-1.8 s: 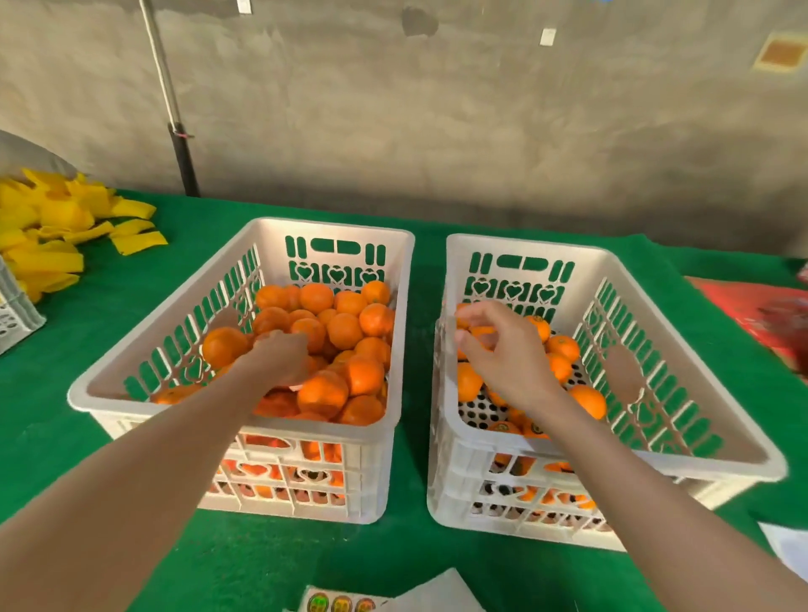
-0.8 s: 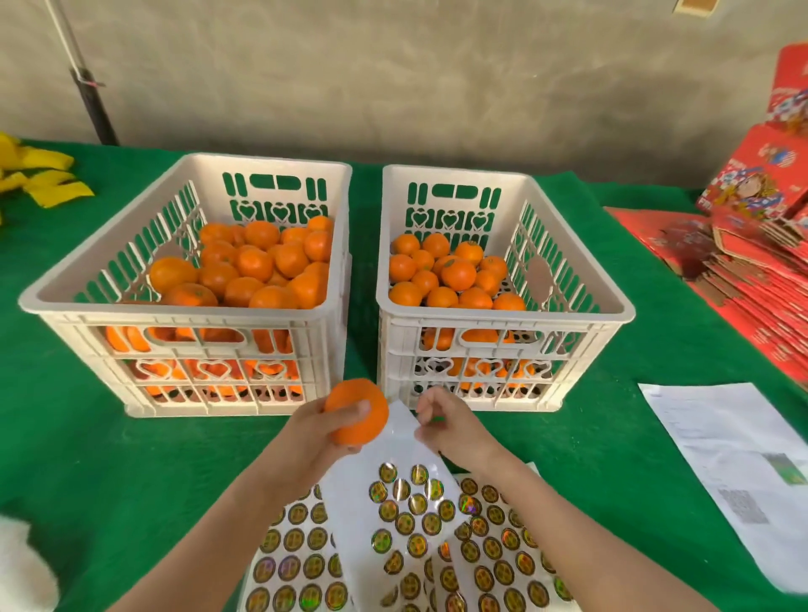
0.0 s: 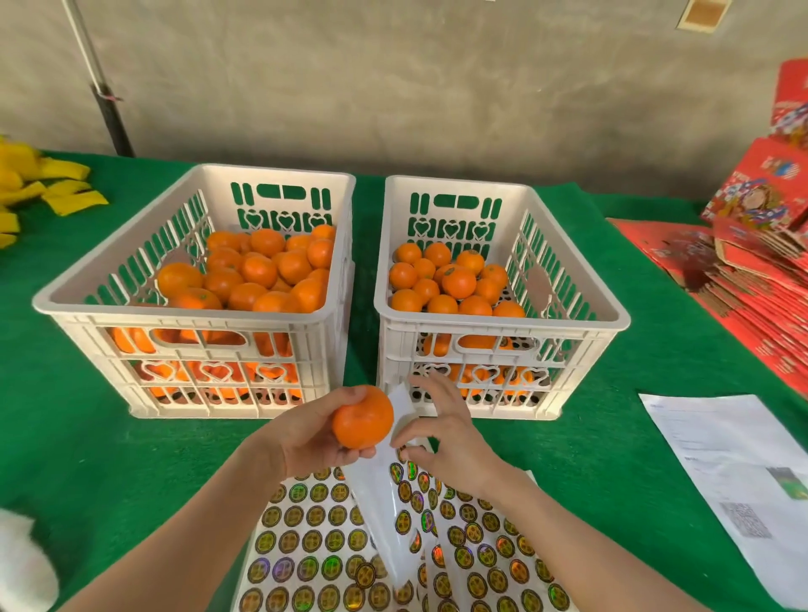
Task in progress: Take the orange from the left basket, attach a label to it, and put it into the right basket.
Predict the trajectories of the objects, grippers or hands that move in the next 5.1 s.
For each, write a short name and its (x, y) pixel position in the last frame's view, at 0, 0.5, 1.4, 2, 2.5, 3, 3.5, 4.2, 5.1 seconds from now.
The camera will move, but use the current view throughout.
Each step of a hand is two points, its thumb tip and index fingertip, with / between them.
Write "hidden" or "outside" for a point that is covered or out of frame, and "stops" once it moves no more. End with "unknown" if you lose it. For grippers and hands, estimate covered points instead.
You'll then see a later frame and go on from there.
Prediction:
orange: (362, 418) (371, 423) (378, 367) (384, 361) (442, 265) (508, 287) (496, 286) stops
partly used white sticker sheet: (394, 486) (396, 482) (396, 472) (396, 472) (396, 472) (396, 472) (396, 472) (394, 465) (363, 506)
round holographic sticker: hidden (418, 386) (396, 374) (395, 368) (468, 261) hidden hidden hidden hidden
left hand: (366, 395)/(372, 406) (386, 423)/(388, 408) (372, 348)/(389, 345) (377, 342)/(400, 332) (396, 244)/(421, 253) (433, 279)/(430, 275) (432, 269)/(429, 268) (376, 407)/(377, 410) (387, 411)/(385, 390)
right hand: (400, 445)/(392, 442) (420, 405)/(422, 388) (397, 370)/(398, 377) (386, 365)/(415, 332) (411, 290)/(455, 233) (515, 282)/(512, 267) (425, 403)/(429, 414) (440, 414)/(434, 406) (432, 402)/(434, 404)

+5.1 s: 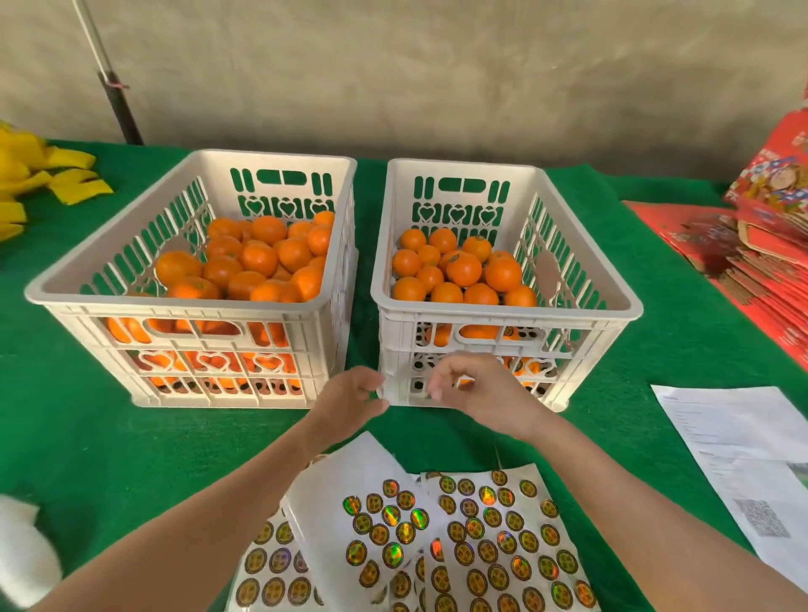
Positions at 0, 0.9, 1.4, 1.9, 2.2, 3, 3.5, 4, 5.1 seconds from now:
orange: hidden hidden (269, 217) (353, 265) (385, 314) (400, 323) (493, 214) (513, 297) (511, 312)
round holographic sticker: hidden (288, 236) (323, 181) (379, 183) (406, 309) (407, 335) (504, 213) (503, 292) (463, 302)
right hand: (430, 394)/(431, 397) (306, 238)/(299, 236) (304, 219)/(334, 191) (354, 314)/(382, 200) (408, 306)/(401, 311) (393, 341)/(426, 282) (466, 240)/(506, 197) (506, 281)/(498, 263) (295, 247)/(293, 236)

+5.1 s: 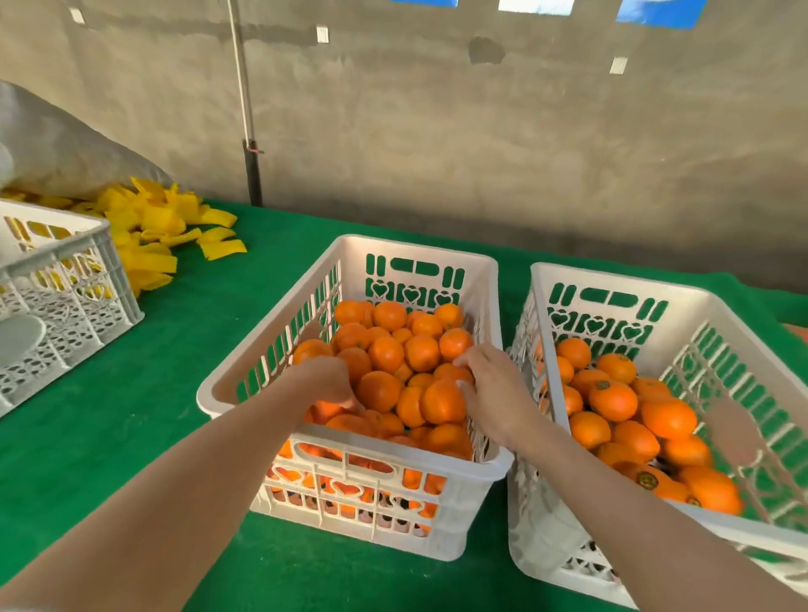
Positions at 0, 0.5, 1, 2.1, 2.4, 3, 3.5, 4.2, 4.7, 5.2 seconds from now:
orange: (331, 405) (395, 320) (542, 518) outside outside outside outside (648, 608) outside (695, 389)
round holographic sticker: hidden hidden outside outside outside outside (643, 576) (624, 569) (606, 568) (672, 369)
left hand: (364, 405)/(340, 393) (404, 279)/(397, 277) (529, 464)/(522, 446) (569, 607)/(533, 556) (557, 585)/(537, 563) outside/(552, 587) outside/(596, 540) (641, 542)/(619, 516) (645, 544)/(630, 521) (603, 418)/(615, 400)
right hand: (455, 371)/(450, 355) (493, 385)/(483, 364) outside outside outside outside outside (652, 605)/outside outside/(653, 536) (662, 401)/(672, 370)

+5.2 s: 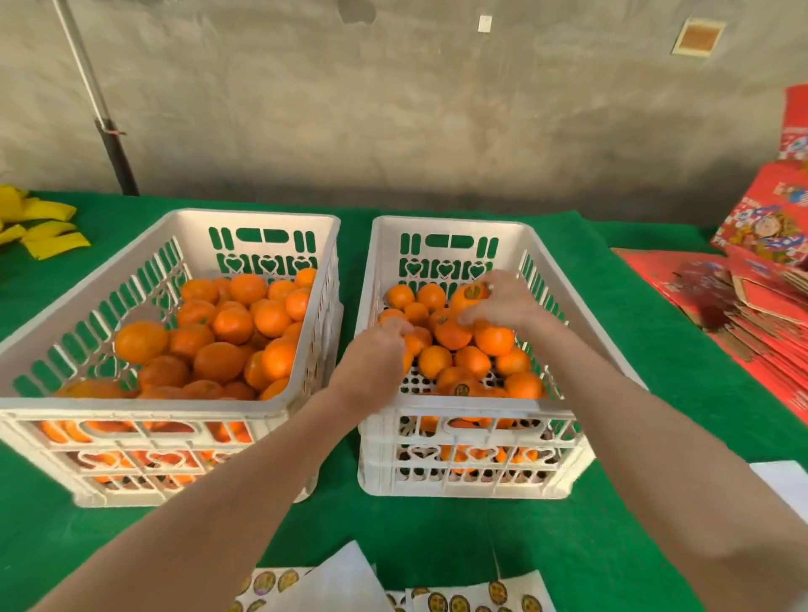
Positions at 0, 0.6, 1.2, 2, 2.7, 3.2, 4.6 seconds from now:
orange: (471, 303) (492, 368) stops
partly used white sticker sheet: (335, 587) (335, 587) outside (343, 567) (375, 606) (366, 601) (366, 601)
round holographic sticker: hidden hidden hidden (397, 551) (397, 510) (243, 270) (344, 267)
left hand: (393, 341)/(408, 324) (397, 336)/(404, 325) (318, 472)/(316, 452) (327, 477)/(328, 480) (379, 523)/(377, 507) (123, 334)/(153, 318) (253, 360)/(324, 347)
right hand: (455, 319)/(468, 292) (464, 290)/(462, 279) (365, 598)/(371, 571) (398, 554)/(386, 532) (406, 514)/(402, 519) (257, 329)/(240, 275) (280, 413)/(341, 271)

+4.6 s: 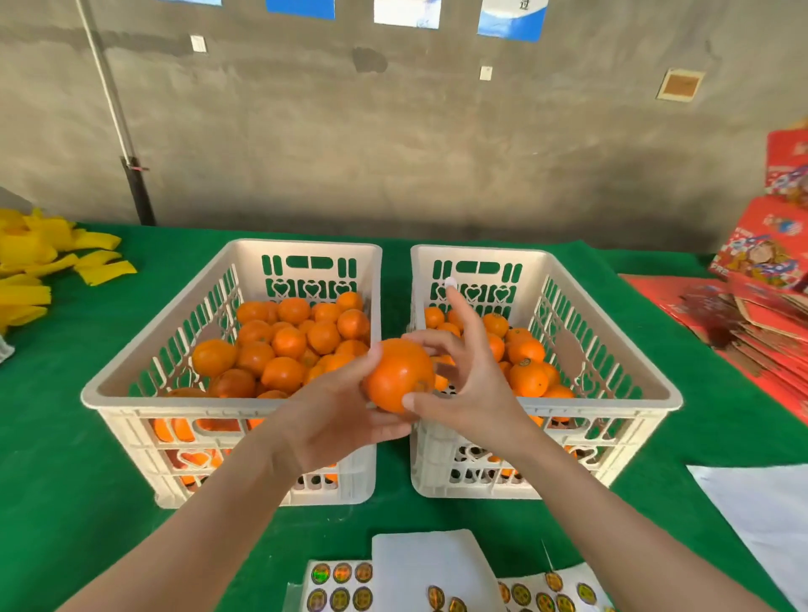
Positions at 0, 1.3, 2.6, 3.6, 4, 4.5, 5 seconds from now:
orange: (399, 375) (447, 416) (478, 368) hidden hidden hidden hidden
partly used white sticker sheet: (433, 579) (433, 579) (433, 579) outside (441, 567) (461, 564) (455, 570)
round holographic sticker: (449, 284) (467, 431) (482, 358) hidden hidden hidden hidden
round holographic sticker: (436, 596) (436, 596) (436, 596) (436, 596) (428, 557) (471, 550) (474, 558)
left hand: (398, 353)/(418, 351) (444, 376)/(452, 378) (456, 346)/(462, 344) (456, 409)/(455, 384) (409, 507)/(394, 513) (461, 534)/(464, 518) (462, 538)/(476, 523)
right hand: (399, 401)/(444, 287) (462, 414)/(468, 424) (475, 385)/(480, 368) (459, 564)/(474, 541) (488, 517)/(490, 497) (482, 552)/(485, 540) (480, 555)/(456, 547)

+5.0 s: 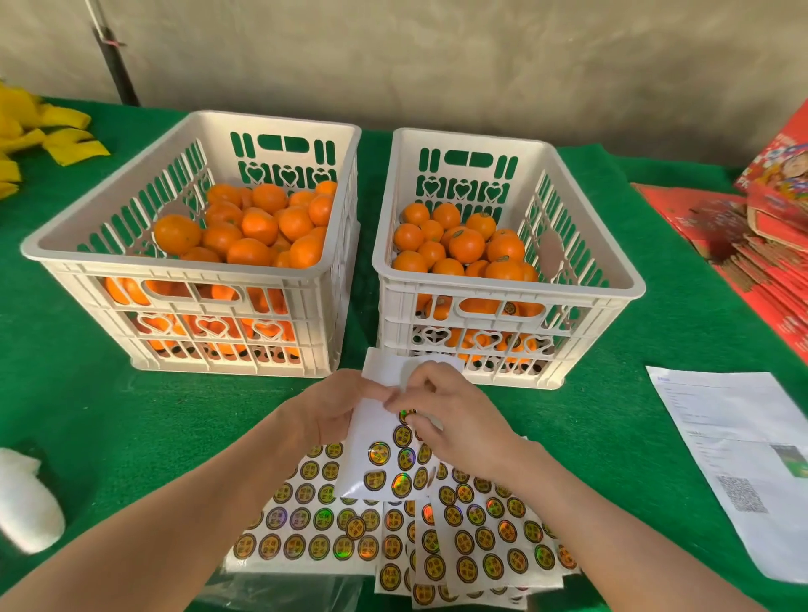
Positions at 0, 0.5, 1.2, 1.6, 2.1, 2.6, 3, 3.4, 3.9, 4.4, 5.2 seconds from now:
orange: (307, 250) (307, 250) (307, 250) (307, 250) (295, 227) (283, 204) (284, 177) (365, 263) (383, 281) (402, 268) (445, 275)
partly used white sticker sheet: (394, 427) (414, 432) (429, 440) stops
round holographic sticker: (407, 414) (411, 391) (360, 278) (271, 136) (305, 135) (337, 134) (319, 97) (374, 255) (396, 260) (416, 264) hidden
left hand: (399, 399)/(416, 389) (409, 402)/(426, 390) (364, 320)/(365, 332) (186, 209)/(201, 195) unknown
right hand: (411, 411)/(388, 403) (418, 385)/(412, 386) (370, 276)/(361, 272) (293, 214)/(274, 139) (305, 210)/(314, 144) (313, 203)/(339, 133) (289, 192)/(326, 109) (375, 243)/(369, 258) (389, 264)/(391, 267) (370, 294)/(411, 220) (453, 276)/(456, 247)

